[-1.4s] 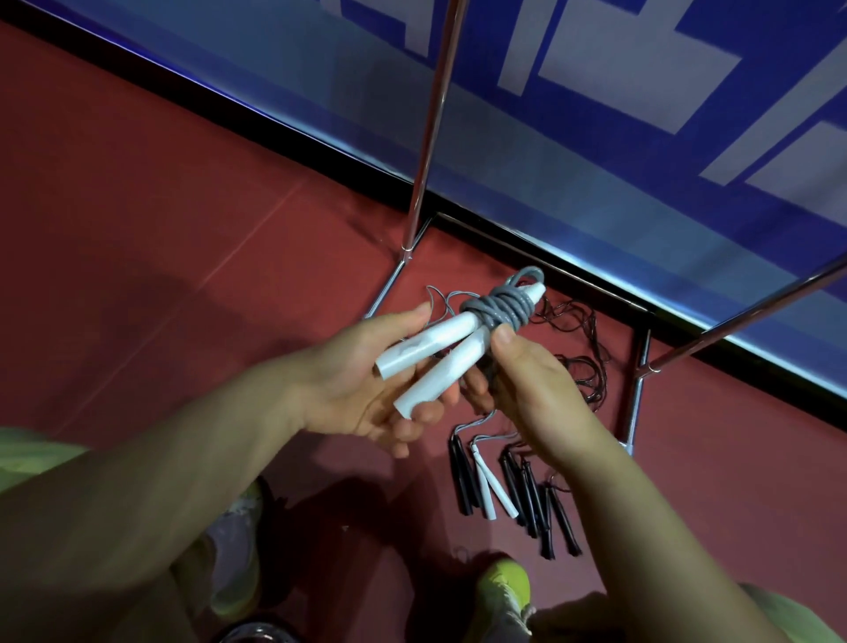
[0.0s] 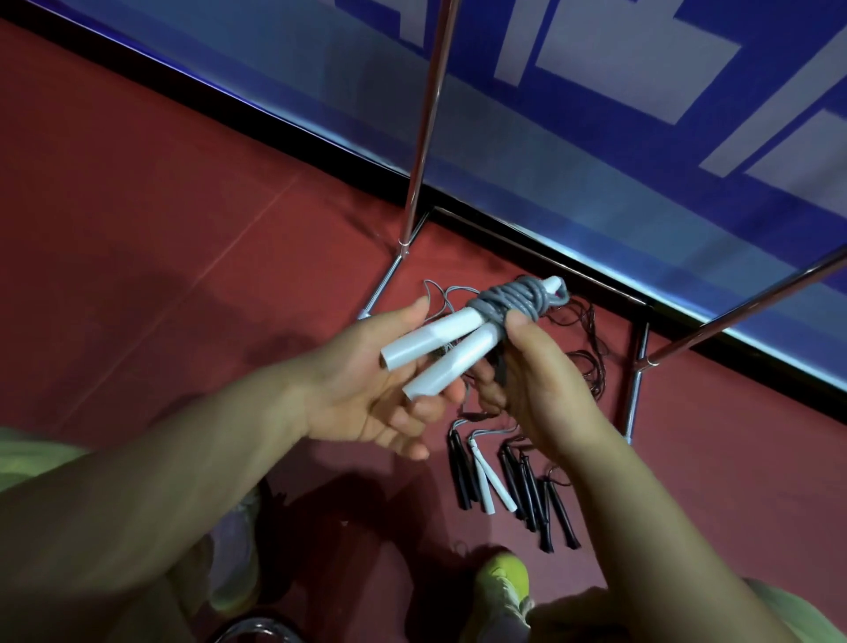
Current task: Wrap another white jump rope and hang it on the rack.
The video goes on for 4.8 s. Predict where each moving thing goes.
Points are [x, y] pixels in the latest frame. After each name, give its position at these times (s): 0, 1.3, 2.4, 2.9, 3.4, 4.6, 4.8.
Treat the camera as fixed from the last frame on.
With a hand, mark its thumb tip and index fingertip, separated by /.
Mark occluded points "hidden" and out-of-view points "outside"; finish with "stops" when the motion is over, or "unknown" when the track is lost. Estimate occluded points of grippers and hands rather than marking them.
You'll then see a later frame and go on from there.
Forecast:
white-handled jump rope with grey cord: [479, 326] [463, 341] [457, 321] [461, 333] [446, 330] [455, 346] [451, 358]
left hand: [438, 299]/[462, 407] [443, 320]/[453, 404] [445, 364]/[411, 329] [434, 295]/[469, 409] [420, 323]/[427, 382] [445, 339]/[438, 413] [433, 341]/[425, 413]
right hand: [498, 308]/[464, 359] [470, 340]/[455, 332] [461, 320]/[461, 365] [486, 314]/[474, 377] [467, 324]/[474, 403] [475, 340]/[449, 371] [458, 348]/[462, 398]

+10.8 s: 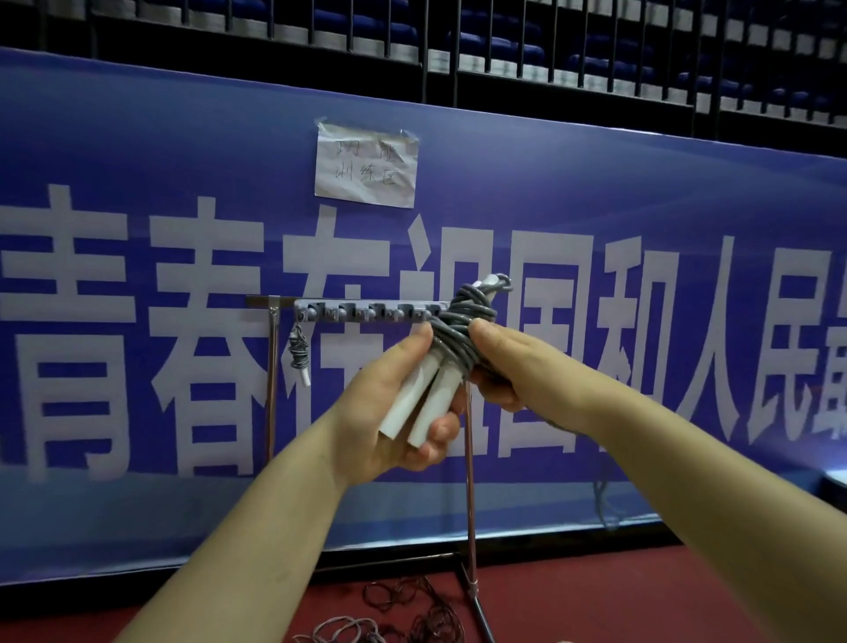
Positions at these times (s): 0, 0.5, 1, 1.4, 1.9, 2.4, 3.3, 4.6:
white-handled jump rope with grey cord: [450, 349] [439, 354] [449, 361] [463, 375] [441, 379] [441, 378] [441, 408] [465, 426]
left hand: [429, 324]/[478, 387] [424, 337]/[442, 401] [456, 376]/[422, 376] [437, 338]/[503, 433] [431, 349]/[449, 429] [445, 386]/[412, 403] [437, 375]/[453, 456] [464, 387]/[517, 473]
right hand: [465, 322]/[465, 368] [457, 343]/[483, 398] [460, 339]/[454, 387] [487, 354]/[468, 358] [464, 358]/[466, 407] [460, 360]/[456, 412] [463, 379]/[458, 414] [497, 363]/[478, 417]

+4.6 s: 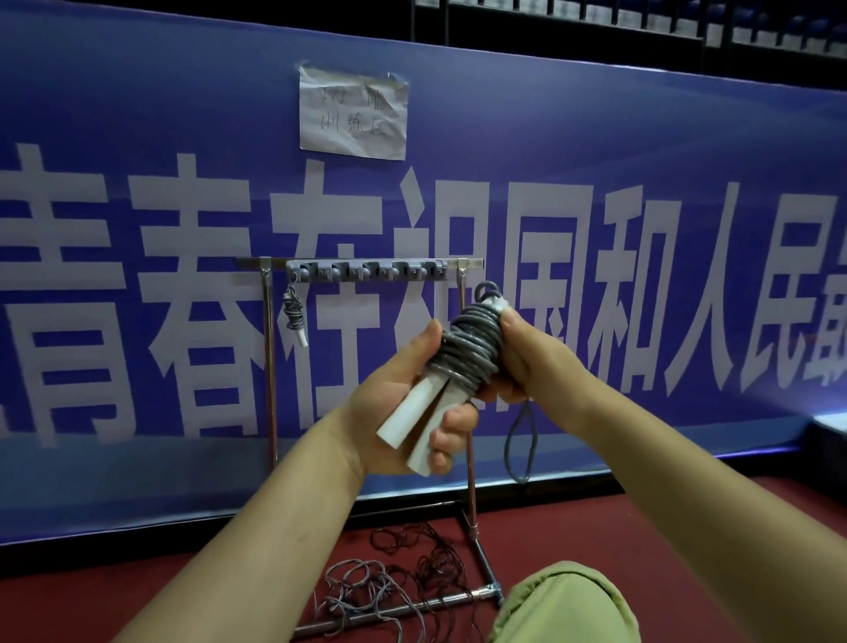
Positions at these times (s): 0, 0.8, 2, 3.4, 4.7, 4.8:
white-handled jump rope with grey cord: [458, 367] [454, 368] [433, 392] [413, 423] [428, 420] [428, 421]
left hand: [455, 325]/[510, 409] [475, 377]/[450, 390] [464, 413]/[451, 366] [424, 375]/[446, 393] [463, 364]/[461, 364] [456, 369]/[458, 360]
right hand: [490, 304]/[472, 360] [478, 339]/[450, 371] [457, 368]/[456, 392] [477, 322]/[464, 337] [494, 352]/[481, 355] [495, 346]/[476, 347]

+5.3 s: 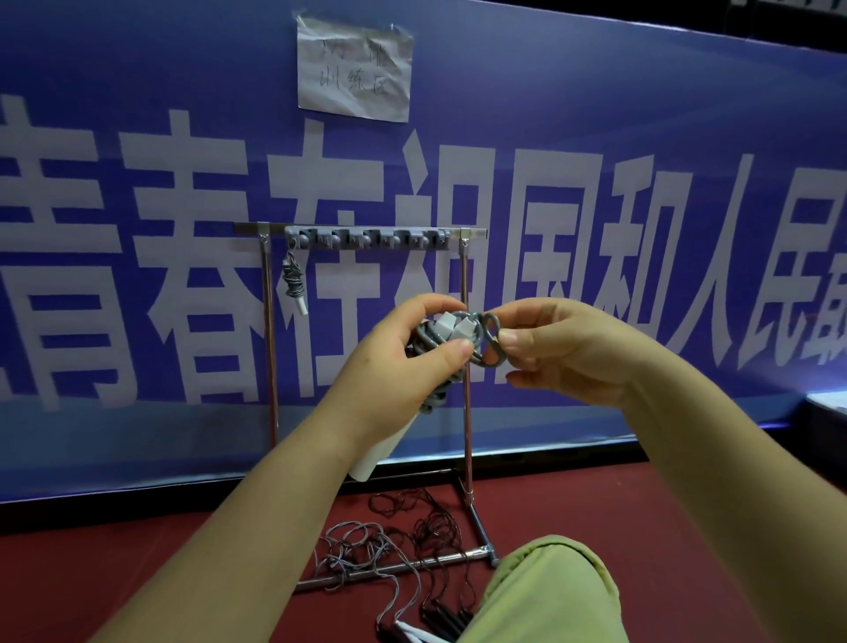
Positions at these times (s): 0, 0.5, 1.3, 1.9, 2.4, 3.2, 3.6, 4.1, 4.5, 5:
white-handled jump rope with grey cord: [430, 378] [440, 396] [429, 394] [430, 405] [417, 410] [416, 393] [420, 396] [368, 388] [324, 306] [320, 282]
left hand: [467, 338]/[473, 305] [487, 350]/[499, 327] [471, 343]/[486, 320] [481, 372]/[504, 342] [475, 370]/[494, 335] [445, 338]/[442, 319] [459, 353]/[453, 325] [398, 345]/[385, 339] [342, 274]/[340, 282] [326, 252]/[335, 274]
right hand: [485, 353]/[471, 335] [526, 363]/[493, 355] [512, 348]/[482, 355] [516, 365]/[492, 365] [478, 358]/[488, 363] [468, 338]/[451, 321] [465, 328]/[460, 336] [394, 314]/[397, 329] [361, 250]/[358, 272] [333, 259]/[324, 261]

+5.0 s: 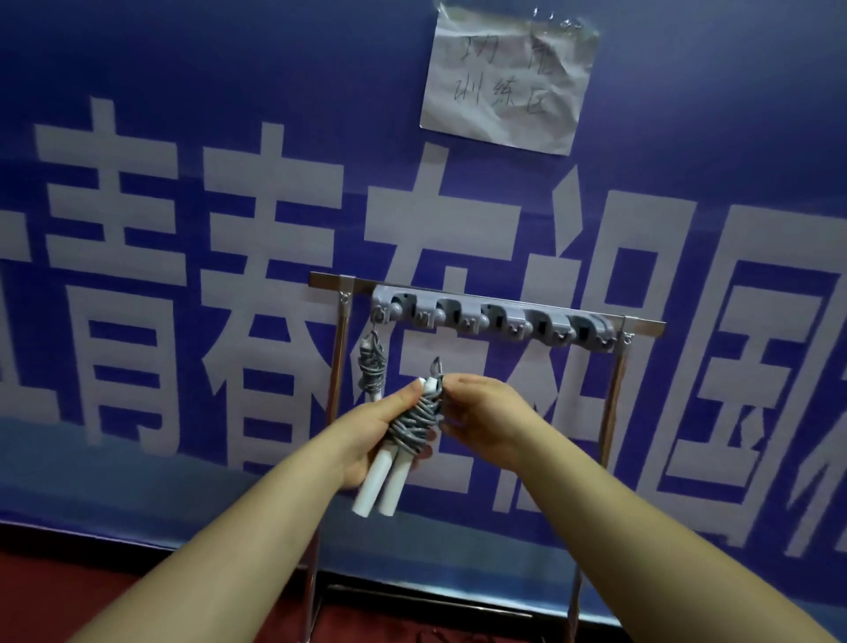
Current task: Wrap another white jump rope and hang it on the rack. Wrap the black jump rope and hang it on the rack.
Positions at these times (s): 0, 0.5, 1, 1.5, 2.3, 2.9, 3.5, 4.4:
white-handled jump rope with grey cord: [412, 432] [406, 361] [412, 358] [410, 372] hidden hidden hidden hidden
left hand: [431, 388]/[439, 420] [409, 340]/[419, 369] [416, 331]/[420, 370] [407, 355]/[411, 384] outside outside outside outside
right hand: [440, 387]/[423, 387] [421, 327]/[409, 325] [435, 324]/[413, 329] [423, 343]/[414, 348] outside outside outside outside

